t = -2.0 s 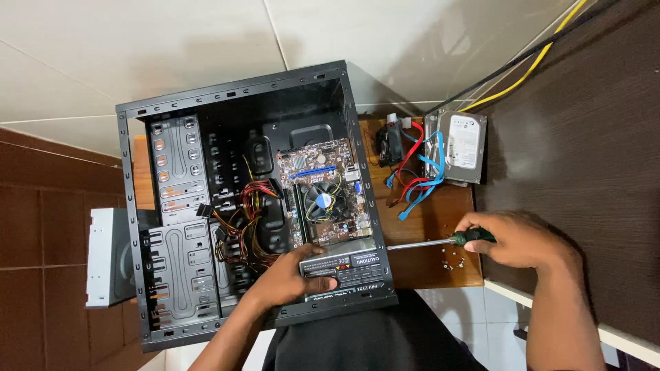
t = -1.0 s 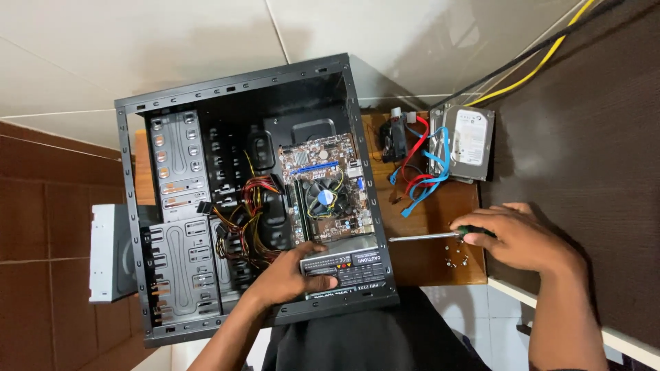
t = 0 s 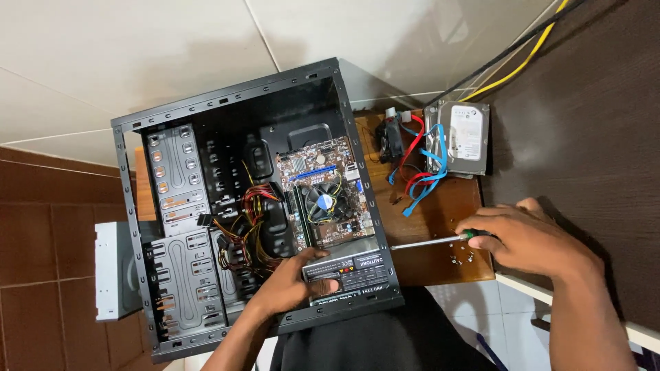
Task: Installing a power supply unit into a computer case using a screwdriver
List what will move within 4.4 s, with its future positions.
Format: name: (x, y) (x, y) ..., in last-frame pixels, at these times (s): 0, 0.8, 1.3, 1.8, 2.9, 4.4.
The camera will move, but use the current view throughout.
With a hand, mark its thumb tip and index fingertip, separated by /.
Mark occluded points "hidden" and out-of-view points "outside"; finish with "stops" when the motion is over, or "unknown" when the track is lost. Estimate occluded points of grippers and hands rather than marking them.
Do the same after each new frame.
right hand: (475, 242)/(457, 235) (475, 239)/(460, 229) (475, 228)/(462, 227) (474, 237)/(455, 235) (468, 246)/(452, 234) (472, 260)/(447, 220)

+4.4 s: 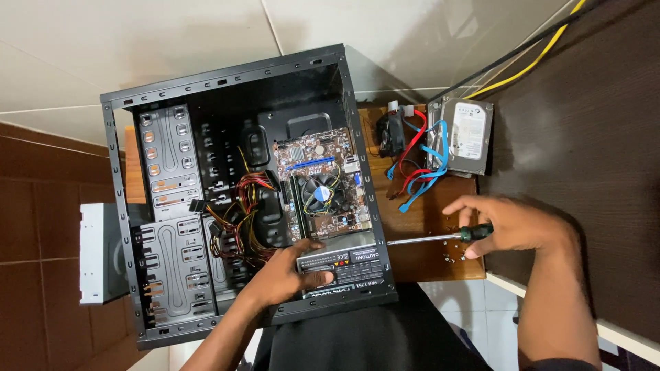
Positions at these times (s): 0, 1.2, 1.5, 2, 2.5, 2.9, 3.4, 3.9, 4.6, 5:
right hand: (466, 258)/(444, 217) (465, 255)/(447, 219) (465, 250)/(461, 226) (460, 230)/(460, 234) (466, 248)/(447, 211) (467, 246)/(461, 226) (467, 233)/(450, 229) (469, 253)/(446, 210) (468, 234)/(453, 219) (464, 228)/(455, 227)

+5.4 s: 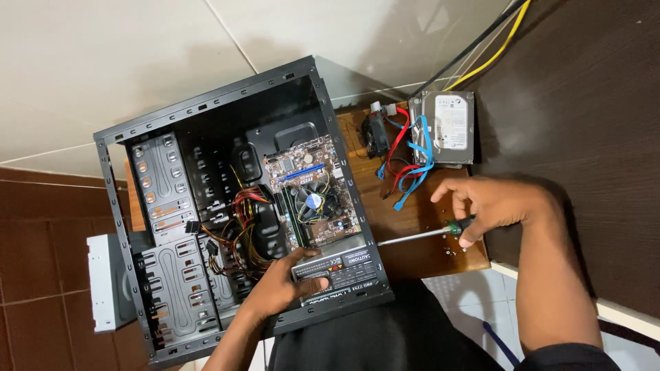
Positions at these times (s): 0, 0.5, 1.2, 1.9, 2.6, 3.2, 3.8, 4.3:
right hand: (462, 247)/(433, 204) (458, 236)/(454, 219) (448, 227)/(460, 226) (455, 227)/(448, 221) (459, 241)/(438, 208) (455, 229)/(449, 217) (450, 225)/(445, 219) (460, 237)/(456, 218)

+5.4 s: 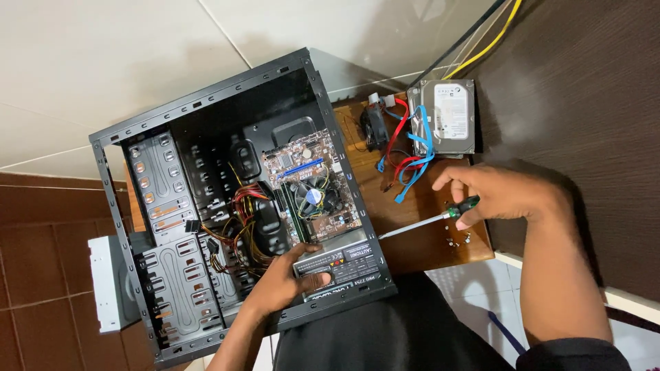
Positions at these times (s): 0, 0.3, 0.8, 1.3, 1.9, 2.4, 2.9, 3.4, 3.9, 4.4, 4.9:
green-handled screwdriver: (431, 220) (432, 220) (432, 219) (431, 221) (430, 219) (430, 221) (430, 220) (430, 222) (429, 221) (428, 219) (440, 207)
right hand: (463, 228)/(438, 193) (456, 215)/(444, 196) (447, 224)/(435, 197) (460, 228)/(444, 199) (448, 210)/(448, 209) (461, 230)/(445, 199) (458, 226)/(437, 198) (445, 210)/(439, 206) (455, 233)/(438, 203) (442, 212)/(441, 214) (459, 197)/(462, 204)

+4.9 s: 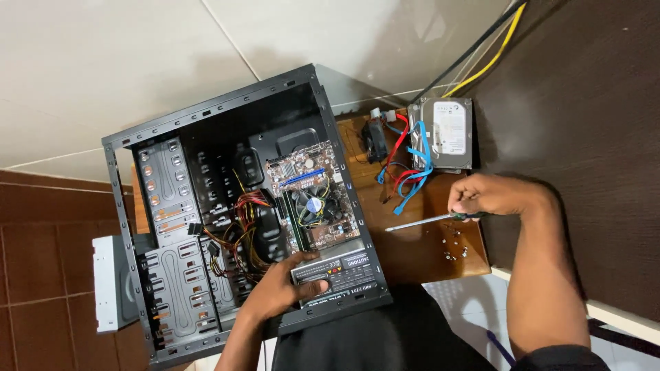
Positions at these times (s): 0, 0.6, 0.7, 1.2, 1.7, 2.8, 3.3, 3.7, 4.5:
green-handled screwdriver: (437, 217) (455, 174) (453, 183) (436, 194) (477, 223) (398, 252) (376, 269) (375, 260) (391, 268)
small metal screw: hidden hidden hidden hidden (430, 236) (369, 267) (312, 248) (311, 237) (328, 243)
left hand: (326, 285)/(320, 256) (325, 283)/(317, 254) (325, 283)/(316, 255) (329, 286)/(316, 258) (329, 289)/(313, 260) (367, 280)/(369, 274) (309, 242)/(314, 243) (312, 241)/(322, 238) (322, 249)/(331, 240)
right hand: (455, 208)/(459, 215) (455, 198)/(466, 204) (455, 206)/(479, 213) (442, 218)/(448, 217) (442, 238)/(441, 227) (376, 264)/(376, 270) (387, 291)/(376, 265) (388, 283)/(377, 256) (405, 288)/(401, 272)

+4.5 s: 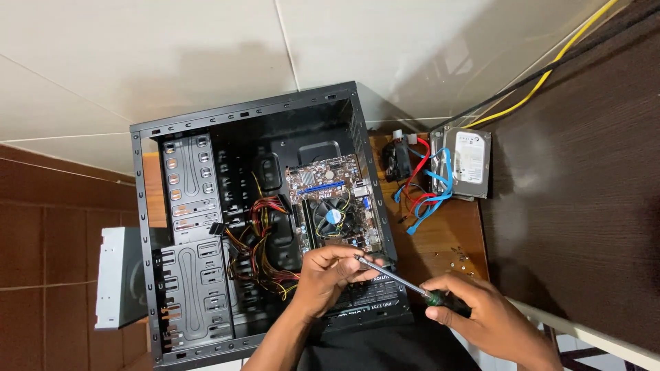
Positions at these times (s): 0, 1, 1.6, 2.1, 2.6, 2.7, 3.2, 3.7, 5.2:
green-handled screwdriver: (415, 289) (465, 264) (466, 270) (436, 268) (432, 272) (429, 271) (455, 258) (455, 298) (473, 295)
open black computer case: (264, 224) (264, 224) (268, 221) (272, 221) (270, 225) (269, 223) (273, 218) (283, 207) (283, 207)
small metal screw: (357, 258) (436, 240) (442, 247) (432, 235) (435, 242) (430, 239) (424, 236) hidden hidden
left hand: (355, 263)/(363, 255) (356, 254)/(366, 246) (312, 351)/(285, 297) (291, 340)/(272, 325) (286, 348)/(268, 326) (284, 342)/(267, 322) (321, 341)/(291, 290) (353, 335)/(320, 269) (346, 288)/(329, 274)
right hand: (430, 309)/(422, 293) (486, 279)/(469, 264) (488, 283)/(461, 277) (406, 294)/(432, 294) (400, 293)/(422, 296) (397, 291)/(420, 295) (464, 272)/(457, 264) (478, 300)/(462, 298) (486, 307)/(460, 297)

